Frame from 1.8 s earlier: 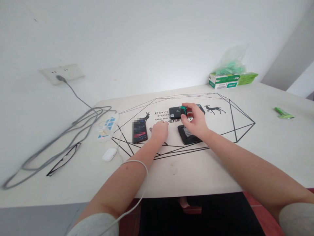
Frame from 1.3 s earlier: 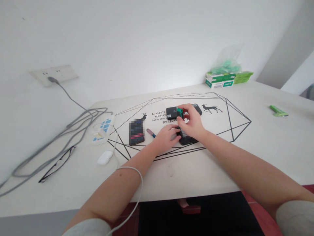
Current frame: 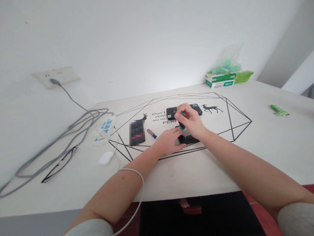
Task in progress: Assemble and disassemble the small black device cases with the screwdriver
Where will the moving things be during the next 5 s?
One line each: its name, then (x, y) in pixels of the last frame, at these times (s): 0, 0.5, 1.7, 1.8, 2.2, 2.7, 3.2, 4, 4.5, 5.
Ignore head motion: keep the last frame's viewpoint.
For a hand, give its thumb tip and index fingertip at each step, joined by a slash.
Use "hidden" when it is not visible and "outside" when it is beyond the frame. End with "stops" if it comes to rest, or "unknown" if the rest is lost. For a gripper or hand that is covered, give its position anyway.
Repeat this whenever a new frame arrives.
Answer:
green and black screwdriver: (182, 121) (179, 119) (179, 116) (179, 116) (179, 117) stops
left hand: (185, 145)/(184, 137) (181, 141)/(182, 134) (180, 135)/(182, 135) stops
right hand: (175, 114)/(178, 116) (178, 108)/(176, 111) (175, 113)/(175, 110) (173, 115)/(176, 110) (178, 112)/(177, 109) (179, 113)/(177, 109) (177, 118)/(174, 111) (172, 120)/(177, 111) (174, 119)/(175, 111) (179, 118)/(175, 111)

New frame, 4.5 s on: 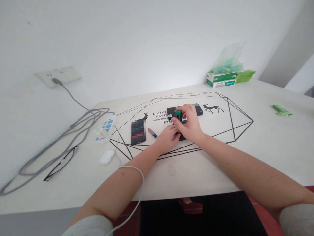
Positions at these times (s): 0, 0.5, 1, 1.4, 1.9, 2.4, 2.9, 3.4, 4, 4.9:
green and black screwdriver: (179, 117) (178, 118) (178, 117) (178, 116) (176, 117) (177, 117) (177, 117) (180, 115) (185, 110) (189, 106)
left hand: (178, 135)/(182, 134) (179, 135)/(182, 135) (179, 135)/(182, 135) (179, 135)/(183, 133) (179, 135)/(183, 133) (178, 135)/(183, 133) (179, 135)/(184, 133) (181, 135)/(182, 136) (171, 128)/(173, 129) (178, 133)/(178, 127)
right hand: (175, 118)/(176, 110) (179, 118)/(175, 110) (181, 118)/(173, 110) (177, 118)/(175, 107) (173, 120)/(174, 108) (173, 121)/(173, 110) (175, 119)/(172, 109) (177, 117)/(176, 108) (182, 111)/(183, 101) (187, 107)/(187, 98)

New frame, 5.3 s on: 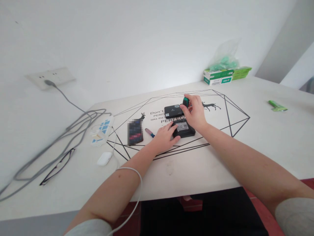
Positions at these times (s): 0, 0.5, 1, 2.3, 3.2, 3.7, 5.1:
right hand: (182, 106)/(183, 96) (183, 106)/(183, 98) (183, 105)/(183, 97) (183, 107)/(182, 99) (184, 107)/(182, 99) (182, 106)/(182, 101) (190, 102)/(182, 102)

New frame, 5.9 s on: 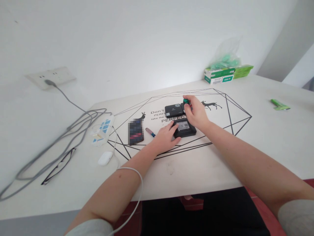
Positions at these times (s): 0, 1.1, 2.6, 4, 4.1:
left hand: (180, 138)/(178, 125) (180, 138)/(178, 125) (180, 138)/(178, 125) (178, 130)/(177, 132) (177, 130)/(175, 133)
right hand: (186, 105)/(182, 98) (188, 106)/(184, 96) (191, 104)/(183, 98) (179, 108)/(182, 96) (179, 107)/(183, 95)

